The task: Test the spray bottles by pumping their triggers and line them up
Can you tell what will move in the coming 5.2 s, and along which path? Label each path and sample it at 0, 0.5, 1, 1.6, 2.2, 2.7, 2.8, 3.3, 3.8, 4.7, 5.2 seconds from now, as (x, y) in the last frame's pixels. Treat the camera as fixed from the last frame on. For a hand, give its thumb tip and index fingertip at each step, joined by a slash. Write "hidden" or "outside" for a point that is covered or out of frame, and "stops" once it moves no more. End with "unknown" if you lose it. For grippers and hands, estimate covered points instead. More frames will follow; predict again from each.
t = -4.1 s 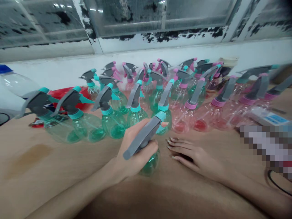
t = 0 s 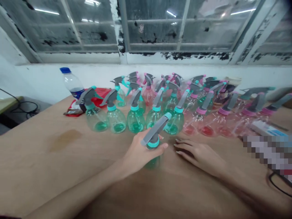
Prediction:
green spray bottle: (154, 144) (71, 154) (50, 126) (72, 117) (71, 113) stops
green spray bottle: (94, 114) (94, 114) (94, 114) (93, 117) (81, 137) (99, 180) (115, 173) (148, 139) (151, 137) stops
left hand: (165, 144)/(161, 141) (76, 154)/(81, 146) (54, 122)/(57, 120) (73, 114)/(76, 111) (43, 132)/(56, 126) (113, 175)/(120, 143) (128, 163)/(135, 142) (157, 126)/(159, 124) (162, 127)/(163, 126) (156, 132)/(165, 121) (153, 135)/(162, 127)
right hand: (180, 152)/(174, 149) (103, 140)/(105, 129) (80, 124)/(95, 105) (85, 116)/(92, 109) (72, 141)/(85, 129) (87, 206)/(103, 171) (102, 200)/(118, 167) (169, 154)/(164, 142) (172, 152)/(166, 143) (174, 150)/(166, 146) (174, 151)/(166, 146)

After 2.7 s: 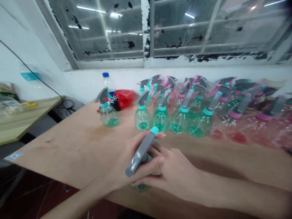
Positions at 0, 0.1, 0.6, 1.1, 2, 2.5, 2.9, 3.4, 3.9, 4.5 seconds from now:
green spray bottle: (143, 163) (155, 160) (180, 135) (184, 133) stops
left hand: (158, 159)/(161, 133) (170, 151)/(175, 134) (191, 122)/(191, 122) (196, 124)/(196, 124) (186, 130)/(197, 119) (184, 132)/(194, 125) (188, 129)/(195, 123) (192, 126)/(198, 120) (191, 128)/(195, 122) (191, 126)/(196, 122)
right hand: (136, 182)/(141, 158) (147, 179)/(153, 156) (197, 154)/(191, 142) (199, 153)/(192, 143) (201, 151)/(192, 146) stops

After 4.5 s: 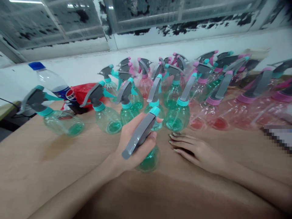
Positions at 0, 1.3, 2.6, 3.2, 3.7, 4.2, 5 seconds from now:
green spray bottle: (146, 143) (146, 143) (146, 142) (146, 143) (146, 143) (149, 145) (69, 144)
left hand: (155, 133)/(161, 126) (154, 132)/(158, 129) (154, 130)/(157, 124) (155, 132)/(155, 134) (163, 134)/(160, 117) (166, 145)/(147, 111) (78, 146)/(73, 135)
right hand: (178, 151)/(168, 145) (178, 151)/(169, 145) (178, 151)/(169, 145) (179, 151)/(168, 146) (179, 151)/(168, 145) (178, 150)/(168, 144) (157, 154)/(152, 149)

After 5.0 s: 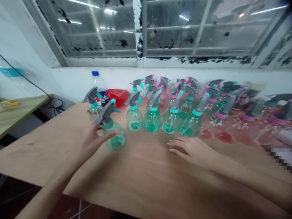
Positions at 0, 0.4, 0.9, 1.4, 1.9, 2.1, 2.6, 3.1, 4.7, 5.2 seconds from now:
green spray bottle: (111, 128) (113, 116) (116, 113) (115, 109) stops
green spray bottle: (134, 113) (134, 113) (134, 114) (131, 118) (150, 146) (173, 146) (183, 137) (179, 135) (178, 134) (177, 132)
left hand: (118, 130)/(112, 123) (117, 118)/(111, 109) (119, 116)/(112, 105) (112, 133)/(110, 125) (162, 140)/(156, 122) (184, 142)/(184, 128) (189, 133)/(197, 120) (186, 132)/(193, 123) (183, 131)/(191, 120) (184, 130)/(189, 127)
right hand: (174, 149)/(169, 146) (139, 129)/(141, 115) (130, 119)/(139, 104) (128, 123)/(135, 115) (143, 162)/(148, 141) (165, 166)/(168, 146) (192, 160)/(188, 143) (192, 157)/(185, 147) stops

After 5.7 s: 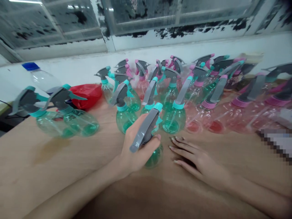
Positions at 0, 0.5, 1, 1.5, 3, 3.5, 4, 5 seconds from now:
left hand: (157, 134)/(159, 123) (155, 139)/(162, 117) (154, 138)/(160, 128) unknown

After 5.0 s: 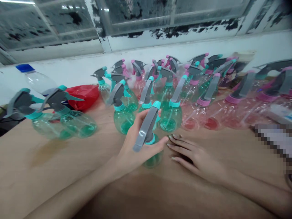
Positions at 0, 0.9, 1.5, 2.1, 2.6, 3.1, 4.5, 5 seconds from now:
green spray bottle: (150, 140) (93, 138) (96, 118) stops
green spray bottle: (122, 113) (122, 113) (120, 116) (121, 124) (141, 178) (151, 164) (155, 146) (156, 146)
left hand: (164, 135)/(156, 111) (96, 141)/(91, 133) (100, 118)/(99, 112) (78, 140)/(78, 123) (157, 164)/(151, 139) (156, 147)/(163, 134) (162, 140)/(171, 124) (162, 141)/(170, 129)
right hand: (176, 159)/(167, 146) (137, 131)/(137, 120) (110, 126)/(126, 105) (114, 133)/(127, 116) (123, 210)/(144, 157) (179, 172)/(174, 149) (182, 156)/(171, 148) (182, 157)/(172, 149)

